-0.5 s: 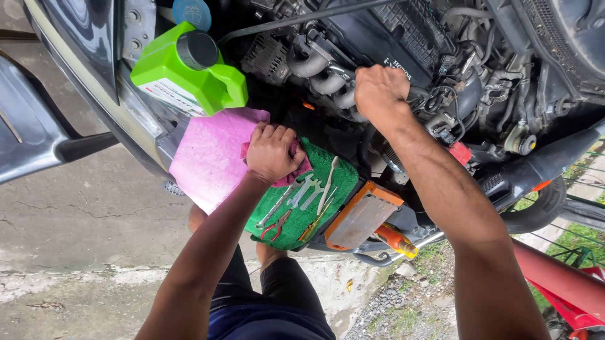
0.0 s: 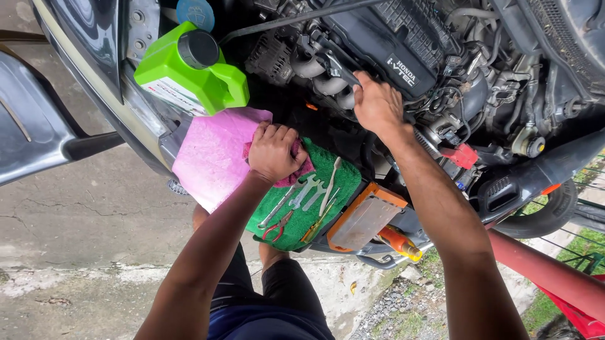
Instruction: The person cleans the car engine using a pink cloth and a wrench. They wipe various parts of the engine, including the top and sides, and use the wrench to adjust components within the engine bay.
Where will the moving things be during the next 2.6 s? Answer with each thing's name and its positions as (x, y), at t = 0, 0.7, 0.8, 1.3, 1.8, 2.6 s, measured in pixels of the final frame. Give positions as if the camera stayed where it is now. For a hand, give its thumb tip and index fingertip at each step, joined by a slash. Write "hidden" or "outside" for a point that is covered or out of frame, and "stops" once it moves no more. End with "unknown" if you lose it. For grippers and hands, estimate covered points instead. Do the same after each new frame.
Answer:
silver metal wrench: (344, 73) (336, 59) (335, 57) (321, 55) (324, 54) (328, 54)
right hand: (357, 88)/(354, 77) (359, 87)/(356, 64) (356, 88)/(356, 60) (338, 67)/(340, 64) (324, 45)/(325, 56) (355, 74)/(347, 60)

